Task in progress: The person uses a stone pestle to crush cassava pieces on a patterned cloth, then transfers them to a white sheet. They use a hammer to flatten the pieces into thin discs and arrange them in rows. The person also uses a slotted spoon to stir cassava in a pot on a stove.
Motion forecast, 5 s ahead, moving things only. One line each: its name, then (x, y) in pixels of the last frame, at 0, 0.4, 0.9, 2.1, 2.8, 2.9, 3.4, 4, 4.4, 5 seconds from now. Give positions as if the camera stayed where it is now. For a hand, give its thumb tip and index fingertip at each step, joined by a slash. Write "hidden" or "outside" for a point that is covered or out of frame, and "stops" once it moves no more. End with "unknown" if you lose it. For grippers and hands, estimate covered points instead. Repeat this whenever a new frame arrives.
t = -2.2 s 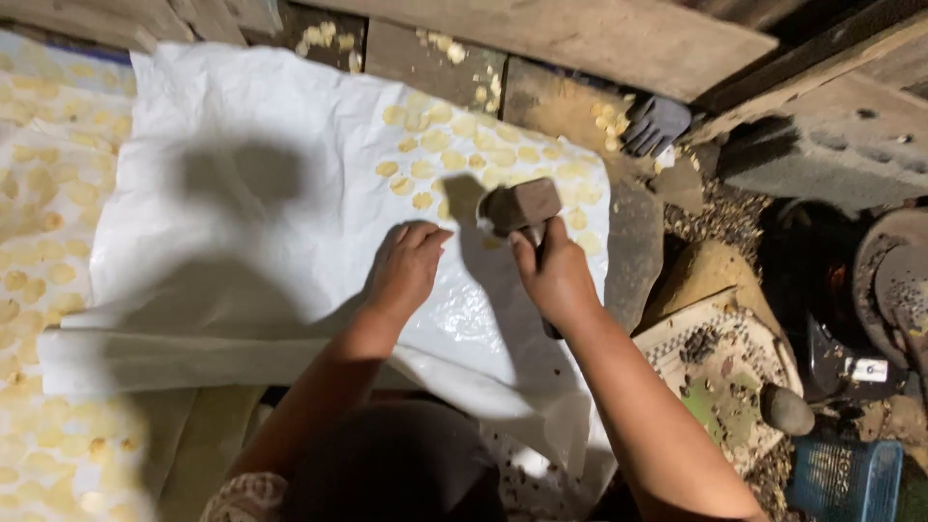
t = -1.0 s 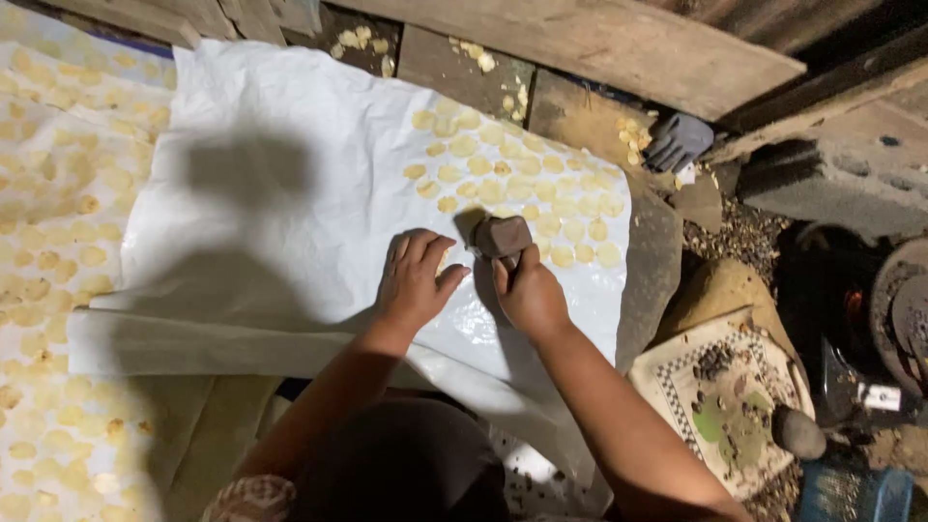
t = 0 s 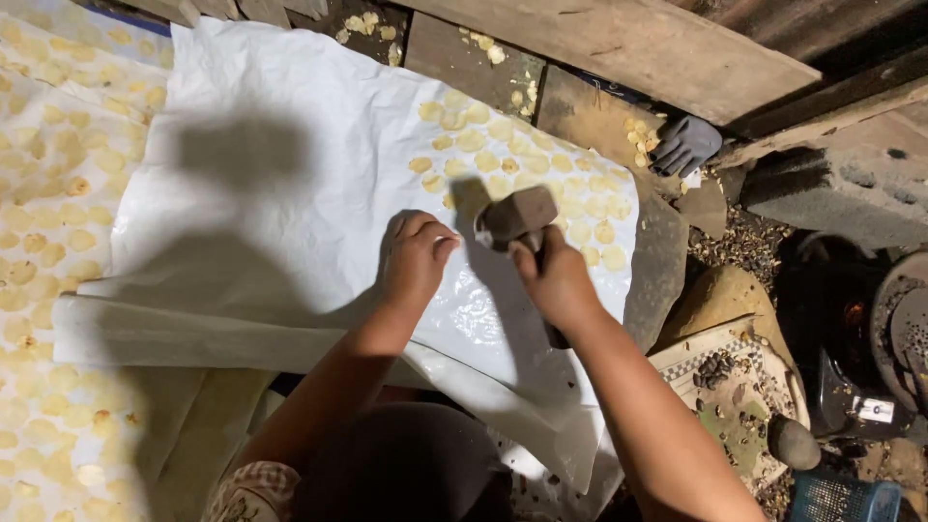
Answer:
square-headed hammer: (522, 223) (479, 234) (481, 231) (530, 178) (454, 220) (459, 218) (596, 330) (597, 330) (600, 333) (621, 344)
white plastic sheet with yellow discs: (362, 218) (362, 218) (362, 218) (362, 218) (362, 218) (362, 218) (362, 218) (386, 244) (385, 235) (385, 235)
left hand: (457, 248)/(451, 241) (431, 244)/(431, 239) (427, 241)/(426, 237) (432, 226)/(428, 199) (414, 248)/(406, 220) (416, 248)/(411, 222) (435, 270)/(443, 265) (391, 239)/(370, 251) (372, 228)/(377, 223) (552, 256)/(549, 249)
right hand: (513, 250)/(536, 249) (479, 263)/(500, 266) (473, 252)/(502, 249) (495, 215)/(513, 217) (450, 240)/(480, 235) (455, 249)/(483, 242) (585, 351)/(607, 349) (585, 353)/(609, 353) (584, 355)/(609, 356) (606, 368)/(624, 383)

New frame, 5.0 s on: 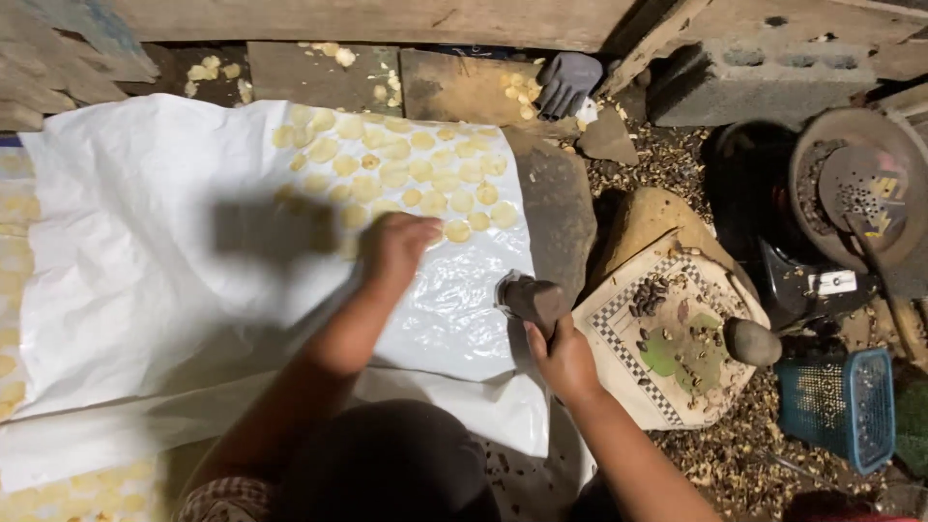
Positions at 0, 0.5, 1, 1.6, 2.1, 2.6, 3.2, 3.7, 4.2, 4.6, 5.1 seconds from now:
square-headed hammer: (535, 302) (602, 263) (564, 233) (545, 251) (509, 251) (514, 259) (509, 263) (503, 238) (483, 257) (490, 282) (490, 282)
white plastic sheet with yellow discs: (283, 268) (283, 268) (283, 268) (283, 268) (283, 268) (283, 268) (283, 268) (271, 267) (304, 239) (355, 229) (355, 229)
left hand: (442, 238)/(439, 232) (501, 250)/(494, 249) (458, 288)/(460, 276) (487, 269)/(489, 265) (465, 254)/(463, 245) (450, 274)/(460, 266) (430, 239)/(431, 215) (380, 258)/(349, 205) (393, 228)/(364, 175) (358, 293)/(308, 220) (535, 458)/(570, 393)
right hand: (523, 331)/(551, 339) (565, 276)/(569, 284) (542, 266)/(568, 266) (529, 270)/(557, 271) (513, 273)/(533, 277) (506, 273)/(533, 281) (504, 283)/(532, 283) (499, 259)/(522, 259) (483, 287)/(503, 274) (668, 345)/(665, 350) (706, 383)/(699, 357)

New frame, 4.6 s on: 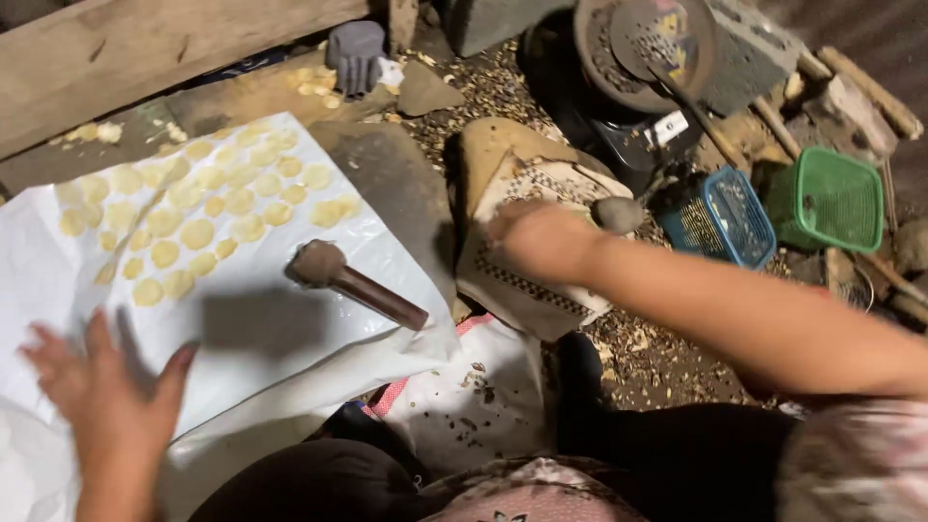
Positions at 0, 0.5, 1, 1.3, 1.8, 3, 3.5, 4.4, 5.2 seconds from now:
round stone pestle: (618, 215) (618, 215) (618, 215) (618, 215) (618, 215) (618, 215) (618, 215) (618, 215) (603, 235)
slotted spoon with wooden handle: (650, 39) (650, 39) (653, 39) (686, 13) (648, 30) (686, 17) (662, 3) (674, 49) (674, 49)
left hand: (191, 356)/(95, 315) (401, 417)/(400, 347) (420, 410)/(418, 337) (414, 395)/(404, 332) (419, 394)/(406, 331) (416, 393)/(402, 333) (413, 399)/(405, 331) (456, 380)/(462, 345) (568, 262)/(565, 250)
right hand: (506, 253)/(511, 257) (576, 263)/(561, 244) (712, 130)/(718, 140) (725, 143)/(743, 102) (707, 134)/(700, 121) (721, 135)/(728, 110) (710, 145)/(715, 118) (574, 227)/(564, 192) (608, 245)/(607, 216)

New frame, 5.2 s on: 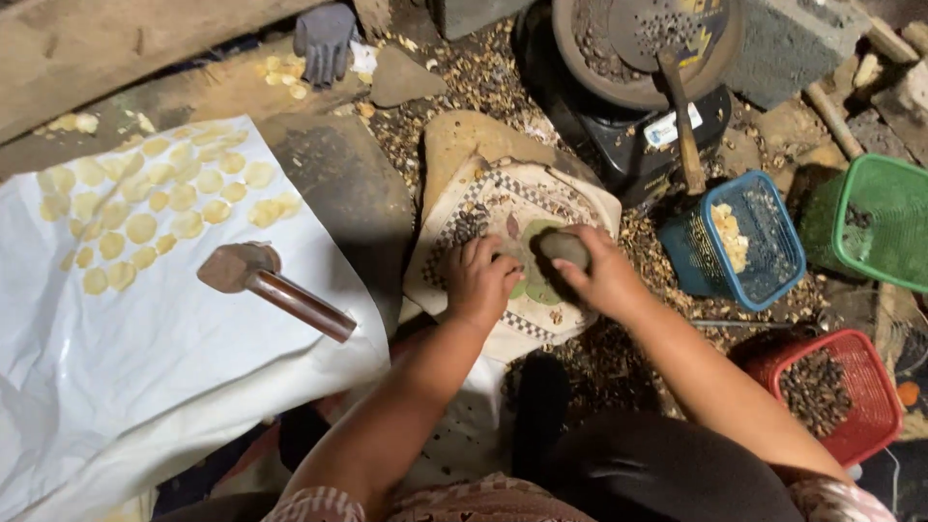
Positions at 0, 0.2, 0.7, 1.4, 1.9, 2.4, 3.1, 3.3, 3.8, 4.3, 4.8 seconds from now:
round stone pestle: (563, 249) (545, 252) (545, 268) (548, 262) (543, 272) (608, 205) (540, 236) (520, 250) (545, 243) (545, 242) (520, 237)
left hand: (519, 278)/(514, 264) (492, 273)/(483, 250) (503, 272)/(498, 263) (515, 286)/(514, 272) (507, 275)/(500, 263) (507, 275)/(501, 262) (505, 280)/(498, 262) (506, 278)/(497, 262) (469, 258)/(466, 243) (505, 253)/(506, 227) (476, 249)/(475, 233)
right hand: (557, 265)/(561, 229) (542, 272)/(547, 238) (544, 278)/(556, 257) (548, 280)/(558, 251) (538, 277)/(554, 252) (593, 215)/(614, 184) (540, 252)/(548, 221) (521, 263)/(528, 240) (547, 259)/(555, 230) (548, 255)/(558, 233) (524, 248)/(529, 219)

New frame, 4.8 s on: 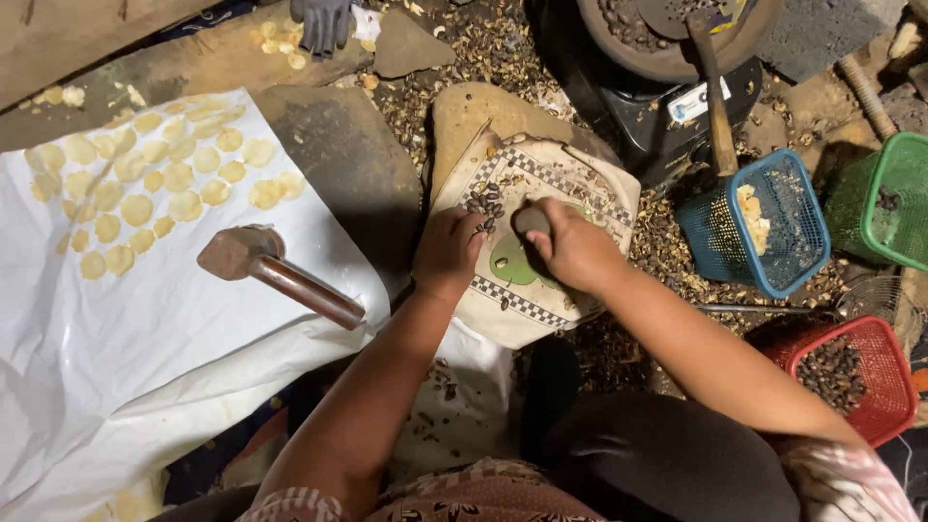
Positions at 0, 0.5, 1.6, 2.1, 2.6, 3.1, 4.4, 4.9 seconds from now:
round stone pestle: (531, 223) (534, 225) (535, 217) (570, 189) stops
handful of small cassava pieces: (502, 262) (502, 262) hidden hidden hidden hidden (490, 299) (498, 298)
left hand: (485, 236)/(484, 219) (485, 240)/(476, 231) (515, 265)/(496, 220) (510, 277)/(506, 256) (500, 248)/(493, 254) (494, 243)/(498, 252) (495, 275)/(501, 279) (511, 276)/(511, 289)
right hand: (535, 236)/(541, 205) (539, 238)/(546, 209) (539, 238)/(543, 205) (571, 220)/(559, 181) (575, 256)/(576, 248) (539, 252)/(544, 249) (643, 224)/(647, 219) (650, 230)/(655, 228)

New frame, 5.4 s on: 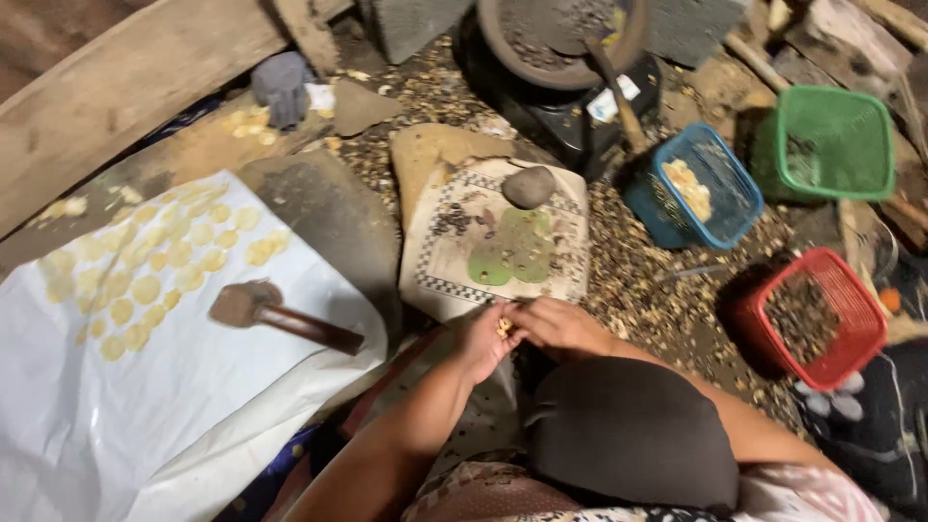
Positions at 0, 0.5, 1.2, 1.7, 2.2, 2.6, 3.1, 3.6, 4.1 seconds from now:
square-headed hammer: (273, 313) (273, 313) (270, 269) (236, 269) (223, 261) (206, 260) (211, 282) (187, 274) (114, 259)
left hand: (512, 307)/(525, 304) (75, 322)/(95, 289) (246, 283)/(242, 276) (184, 317)/(183, 306) (169, 328)/(165, 324) (192, 311)/(182, 312) (161, 339)/(152, 343) (143, 360)/(138, 351) (180, 322)/(166, 321)
right hand: (525, 326)/(515, 308) (414, 268)/(403, 265) (265, 300)/(293, 276) (236, 298)/(260, 277) (216, 281)/(248, 264) (202, 291)/(235, 270) (205, 307)/(235, 283) (189, 303)/(220, 280) (114, 308)/(148, 298)

